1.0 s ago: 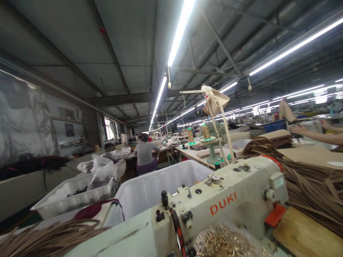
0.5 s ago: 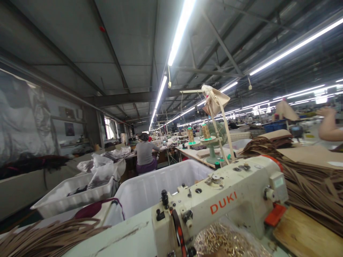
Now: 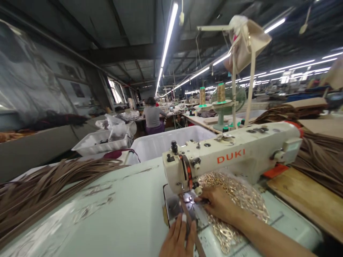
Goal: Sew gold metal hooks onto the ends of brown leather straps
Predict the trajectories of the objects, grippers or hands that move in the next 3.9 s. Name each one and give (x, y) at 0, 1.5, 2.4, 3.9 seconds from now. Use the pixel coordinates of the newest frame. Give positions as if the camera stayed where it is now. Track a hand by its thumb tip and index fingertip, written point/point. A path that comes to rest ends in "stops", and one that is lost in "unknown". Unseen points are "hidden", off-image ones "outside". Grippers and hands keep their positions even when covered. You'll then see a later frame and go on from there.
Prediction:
brown leather strap: (189, 218) (190, 223) (179, 199) (151, 187)
left hand: (196, 250)/(194, 226) outside/(194, 234) (181, 202)/(181, 195) (170, 212)/(178, 203)

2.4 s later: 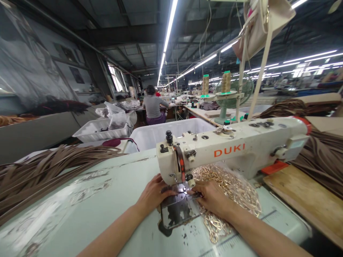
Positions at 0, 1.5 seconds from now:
brown leather strap: (173, 188) (146, 175)
left hand: (175, 191)/(175, 185) (163, 200)/(172, 192)

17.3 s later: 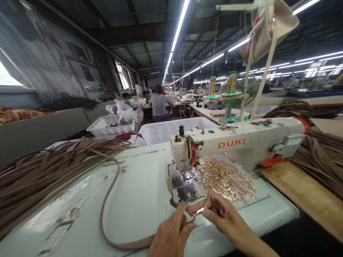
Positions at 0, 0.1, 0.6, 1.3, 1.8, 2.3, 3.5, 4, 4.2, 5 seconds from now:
brown leather strap: (103, 208) (102, 208) (101, 212) (104, 206) (116, 188) (143, 164) (156, 139) stops
gold metal hook: (199, 211) (199, 210) (197, 213) (201, 218) (197, 209) hidden hidden hidden hidden (185, 183)
small thread snips: (216, 206) (216, 211) (216, 214) (213, 223) (212, 216) hidden hidden hidden hidden hidden
left hand: (188, 222)/(191, 210) (187, 222)/(189, 200) (185, 219)/(188, 221) (187, 225)/(192, 219) (189, 210)/(191, 210) (181, 183)/(182, 186) (179, 182)/(184, 179) (179, 182)/(185, 180) (180, 181)/(186, 177) (179, 181)/(187, 177)
right hand: (204, 211)/(200, 213) (203, 211)/(199, 212) (201, 214)/(202, 214) (197, 223)/(197, 228) (196, 211)/(195, 218) (190, 187)/(185, 188) (193, 186)/(188, 183) (193, 185)/(188, 183) unknown

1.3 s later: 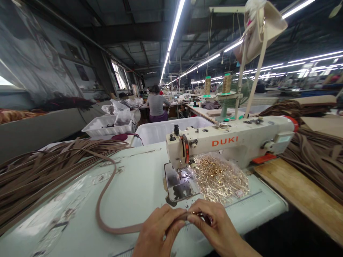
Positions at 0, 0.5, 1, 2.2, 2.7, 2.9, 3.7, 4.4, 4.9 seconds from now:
brown leather strap: (99, 206) (111, 187) (139, 164) (152, 139) (152, 139) (153, 139) (152, 140) (152, 142) (155, 150)
gold metal hook: (194, 213) (191, 205) hidden hidden hidden hidden (181, 181) (181, 182) hidden
left hand: (181, 221)/(186, 215) (183, 207)/(185, 207) (177, 182)/(178, 184) (175, 181)/(180, 178) (174, 181)/(180, 178) (176, 180)/(181, 176) (174, 180)/(182, 175) (176, 174)/(180, 174) (176, 173)/(180, 174)
right hand: (190, 218)/(191, 224) (189, 207)/(189, 215) (186, 185)/(180, 186) (189, 184)/(184, 181) (189, 184)/(184, 182) unknown

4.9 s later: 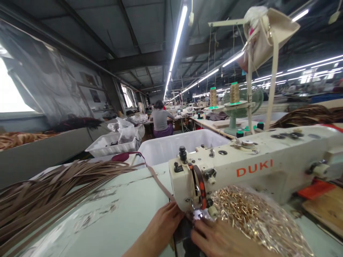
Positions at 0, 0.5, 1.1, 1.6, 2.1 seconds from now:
brown leather strap: (156, 178) (152, 186) (110, 217) (111, 215) (112, 213)
right hand: (202, 242)/(198, 238) (208, 237)/(198, 235) (207, 214)/(202, 217) (207, 212)/(196, 212) (203, 218)/(199, 216)

